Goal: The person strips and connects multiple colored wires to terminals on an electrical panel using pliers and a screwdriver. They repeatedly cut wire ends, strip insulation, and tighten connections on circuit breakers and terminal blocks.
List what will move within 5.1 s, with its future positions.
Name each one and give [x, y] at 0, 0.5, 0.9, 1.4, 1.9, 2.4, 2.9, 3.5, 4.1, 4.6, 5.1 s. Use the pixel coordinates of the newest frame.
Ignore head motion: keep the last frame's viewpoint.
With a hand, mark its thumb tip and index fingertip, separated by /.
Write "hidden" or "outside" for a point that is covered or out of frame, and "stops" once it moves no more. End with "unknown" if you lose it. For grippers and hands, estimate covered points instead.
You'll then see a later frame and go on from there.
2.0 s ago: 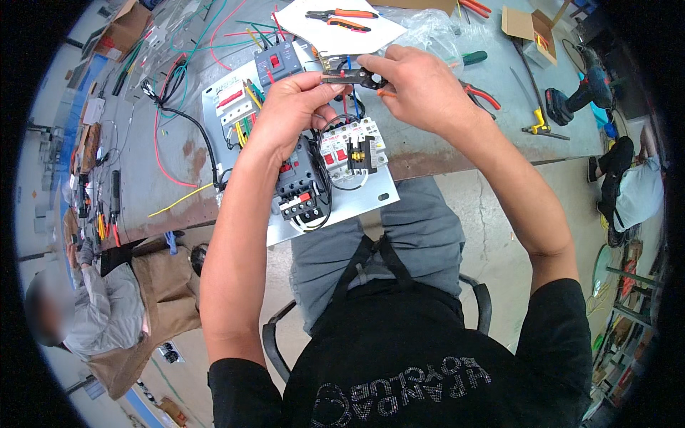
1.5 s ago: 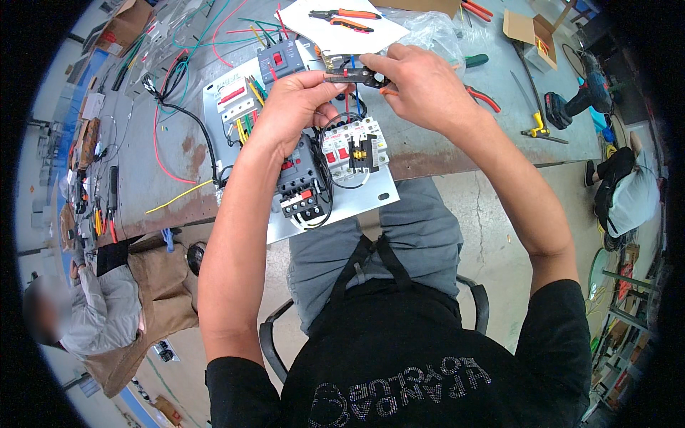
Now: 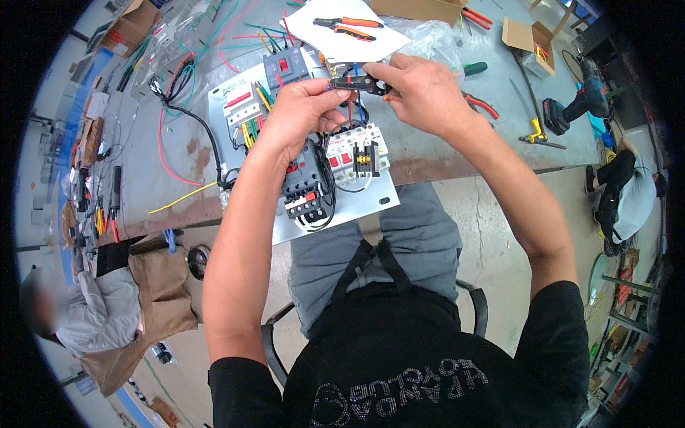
wire stripper with orange handles and black jaws: [374, 85] [424, 44] [396, 80] [390, 86] [389, 86] [389, 84] [391, 84] [476, 14] [419, 78] [369, 46] outside
left hand: [348, 92]/[353, 92] [353, 89]/[350, 83] [356, 83]/[357, 80] [356, 89]/[360, 87] [358, 89]/[361, 87] [358, 89]/[362, 90] [359, 87]/[364, 90] [364, 87]/[366, 89] [295, 57]/[296, 43] [270, 48]/[272, 43] [266, 39]/[274, 40]
right hand: [388, 89]/[375, 67] [417, 52]/[413, 29] [406, 92]/[393, 66] [399, 96]/[390, 74] [398, 97]/[390, 74] [399, 96]/[391, 73] [400, 94]/[392, 71] [463, 5]/outside [407, 90]/[403, 77] [366, 57]/[357, 40] outside

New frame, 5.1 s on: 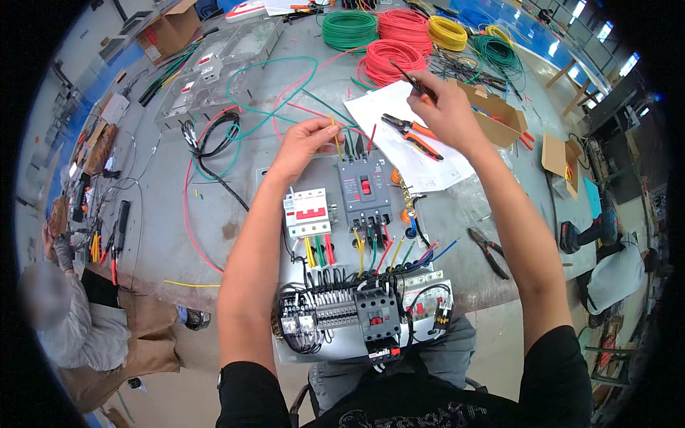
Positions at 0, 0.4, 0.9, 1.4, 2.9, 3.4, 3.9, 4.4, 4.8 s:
wire stripper with orange handles and black jaws: [420, 88] [361, 126] [359, 126] [359, 127] [412, 53] [383, 124] [371, 129] stops
left hand: [335, 127]/[341, 129] [336, 131]/[345, 129] [337, 135]/[345, 130] [338, 135]/[346, 130] [344, 135]/[352, 134] [355, 138]/[357, 139] [348, 136]/[351, 129] stops
right hand: [410, 105]/[403, 85] [373, 133]/[355, 115] [375, 132]/[356, 114] [375, 133]/[356, 118] [401, 67]/[396, 57] [393, 133]/[373, 114] [383, 135]/[365, 116] stops

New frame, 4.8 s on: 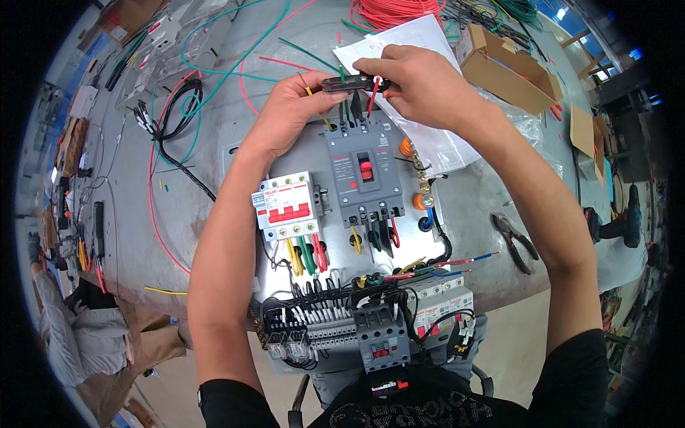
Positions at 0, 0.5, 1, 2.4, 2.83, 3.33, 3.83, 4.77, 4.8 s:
wire stripper with orange handles and black jaws: [369, 82] [369, 80] [441, 32] [391, 88] [392, 86] [393, 85] [507, 29] [556, 168] [556, 167]
left hand: [342, 97]/[347, 86] [343, 95]/[345, 89] [345, 97]/[345, 95] [364, 98]/[372, 96] [367, 96]/[373, 96] [367, 96]/[373, 97] [367, 90]/[370, 90] [175, 258]/[178, 225] [178, 279]/[180, 247]
right hand: [385, 91]/[363, 69] [388, 86]/[364, 66] [427, 43]/[419, 24] [402, 100]/[390, 76] [403, 99]/[390, 76] [408, 93]/[393, 74] [493, 42]/[484, 32] [546, 176]/[553, 152] [545, 174]/[552, 151]

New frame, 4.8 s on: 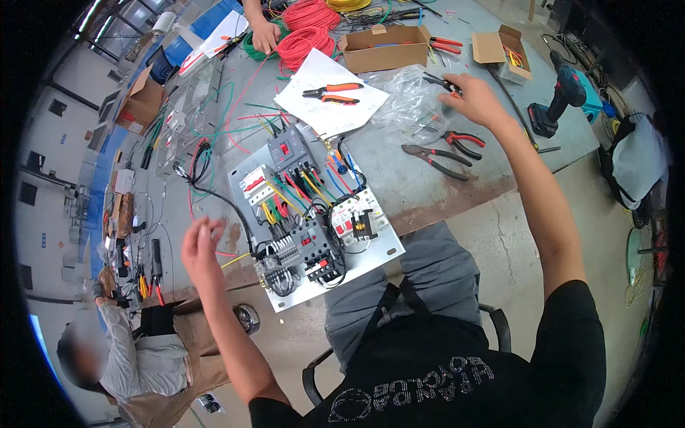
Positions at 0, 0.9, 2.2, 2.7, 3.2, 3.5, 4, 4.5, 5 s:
left hand: [202, 229]/[205, 217] [330, 301]/[328, 291] [296, 288]/[316, 285] [292, 293]/[297, 286] [278, 265]/[279, 255] [287, 232]/[285, 219] [299, 240]/[295, 223] stops
right hand: [440, 98]/[445, 79] [449, 166]/[451, 157] [406, 197]/[404, 185] [402, 192]/[401, 184] [402, 190]/[401, 182] [405, 188]/[404, 183] [405, 195]/[404, 190] [447, 151]/[449, 143] [527, 147]/[532, 138]

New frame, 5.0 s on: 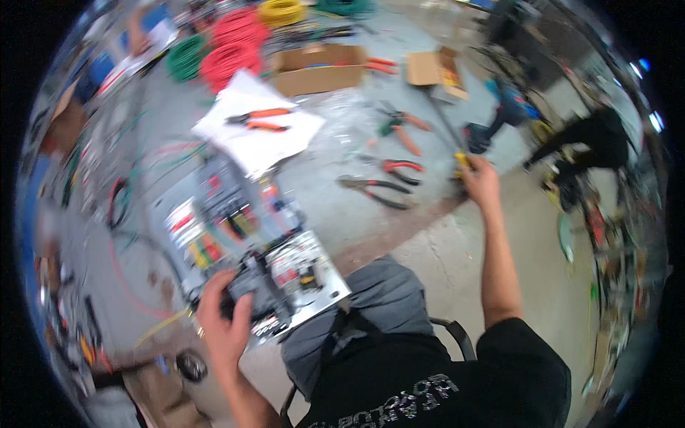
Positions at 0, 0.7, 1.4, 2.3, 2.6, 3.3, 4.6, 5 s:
screwdriver with green and orange handle: [381, 132] [381, 132] hidden [383, 122] [372, 134] [238, 294] [202, 308] [232, 333]
left hand: [245, 297]/[232, 275] [256, 292]/[238, 271] [250, 294]/[233, 276] [256, 292]/[237, 269] [259, 292]/[238, 271] [263, 292]/[239, 269] [266, 294]/[246, 266] [261, 295]/[242, 265]
right hand: [464, 167]/[468, 158] [434, 145]/[446, 147] [378, 131]/[370, 118] [392, 134]/[387, 122] [383, 146]/[368, 129] [288, 289]/[260, 284] [233, 324]/[212, 305] [266, 366]/[241, 362]

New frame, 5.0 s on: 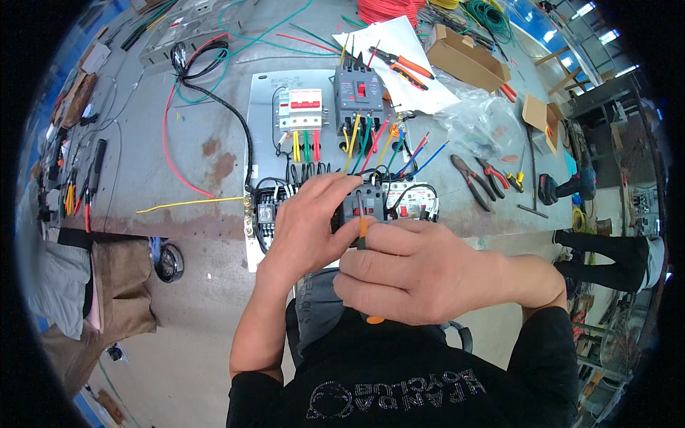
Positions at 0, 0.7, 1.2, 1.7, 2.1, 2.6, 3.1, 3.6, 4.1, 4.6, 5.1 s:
screwdriver with green and orange handle: [364, 241] [367, 247] [416, 205] [526, 168] [466, 156] [451, 142] [457, 149] stops
small grey plastic terminal cover: [366, 188] [365, 186] [351, 154] [217, 130] [220, 141] [256, 139] [256, 139] hidden hidden hidden hidden
left hand: [356, 218]/[357, 179] [361, 216]/[356, 175] [341, 169]/[340, 148] [210, 137]/[209, 132] [208, 149]/[204, 140] [366, 176]/[364, 159] [440, 147]/[441, 125] [406, 119]/[403, 110] [393, 115]/[390, 106] [421, 152]/[415, 145] [412, 173]/[407, 169]
right hand: [363, 294]/[348, 281] [380, 311]/[360, 296] [419, 273]/[421, 243] [565, 176]/[554, 157] [488, 135]/[481, 135] [460, 156]/[468, 147] [408, 174]/[407, 162] [395, 164]/[401, 153] [393, 163]/[397, 147] [392, 160]/[398, 145] [392, 156]/[393, 141]

